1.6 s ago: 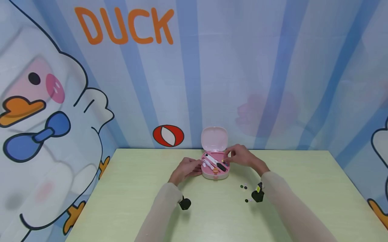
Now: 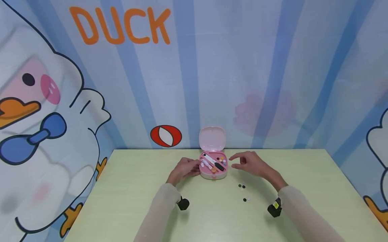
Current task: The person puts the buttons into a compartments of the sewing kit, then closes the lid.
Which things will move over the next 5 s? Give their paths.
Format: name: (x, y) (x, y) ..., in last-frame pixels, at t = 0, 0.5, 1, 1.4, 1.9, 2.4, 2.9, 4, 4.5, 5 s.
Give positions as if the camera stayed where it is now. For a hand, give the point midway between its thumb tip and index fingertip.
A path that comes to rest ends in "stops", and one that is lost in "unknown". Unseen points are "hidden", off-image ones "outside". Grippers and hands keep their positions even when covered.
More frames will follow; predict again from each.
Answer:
small black button: (244, 186) (244, 186) (244, 186) (245, 187) (246, 186) (241, 181) (235, 171) (224, 160) stops
right hand: (228, 160) (238, 178) (239, 183) (240, 184) (241, 182) (237, 176) (231, 168) (221, 157) (220, 155) (225, 153)

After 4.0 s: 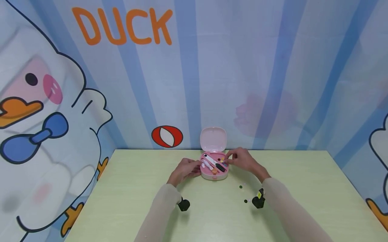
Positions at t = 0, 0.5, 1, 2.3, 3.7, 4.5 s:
small translucent pale button: (245, 185) (245, 185) (245, 185) (245, 185) (236, 172) (225, 161)
right hand: (222, 158) (221, 156) (226, 154) (241, 181) (232, 168) (221, 160)

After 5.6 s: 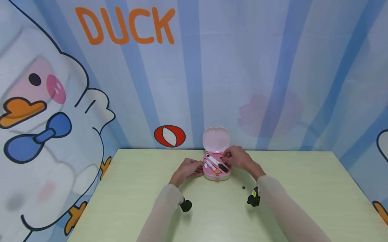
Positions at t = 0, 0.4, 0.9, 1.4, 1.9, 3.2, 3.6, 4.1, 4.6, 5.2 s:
small white button: hidden hidden hidden (249, 188) hidden (248, 192) (247, 189) (246, 187) (243, 173) (233, 160)
right hand: (220, 157) (219, 157) (221, 154) (231, 160) (238, 180) (243, 187) (242, 186) (242, 183) (239, 170) (229, 158)

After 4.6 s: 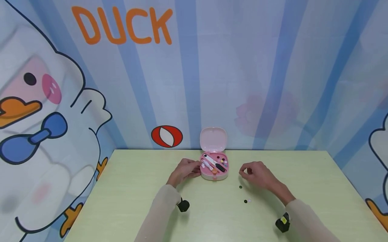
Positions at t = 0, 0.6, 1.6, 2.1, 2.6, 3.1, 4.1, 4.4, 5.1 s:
small white button: (240, 173) (230, 160) (221, 157) hidden hidden hidden hidden hidden hidden
right hand: (236, 170) (226, 158) (216, 154) (219, 153) (231, 161) (240, 180) (245, 198) (245, 198) (245, 192)

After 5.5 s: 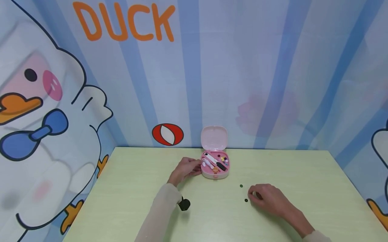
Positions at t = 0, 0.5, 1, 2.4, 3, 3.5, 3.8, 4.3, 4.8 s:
small white button: (249, 194) (244, 180) (236, 165) (224, 153) hidden hidden hidden hidden hidden
right hand: (245, 190) (240, 178) (232, 163) (219, 153) (230, 153) (236, 175) (238, 181) (238, 183) (237, 184)

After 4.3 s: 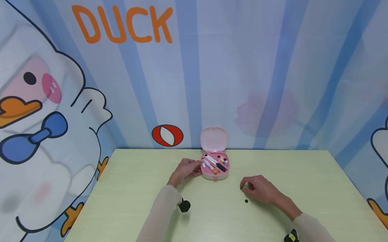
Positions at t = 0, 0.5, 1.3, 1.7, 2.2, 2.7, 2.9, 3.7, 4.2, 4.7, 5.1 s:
small dark green button: (241, 188) (241, 189) (238, 180) (233, 171) (226, 160) (223, 158) (222, 158) (219, 156) (218, 159) stops
right hand: (238, 183) (238, 184) (234, 176) (230, 168) (222, 158) (219, 156) (218, 156) (217, 153) (228, 155) (238, 173) (242, 190)

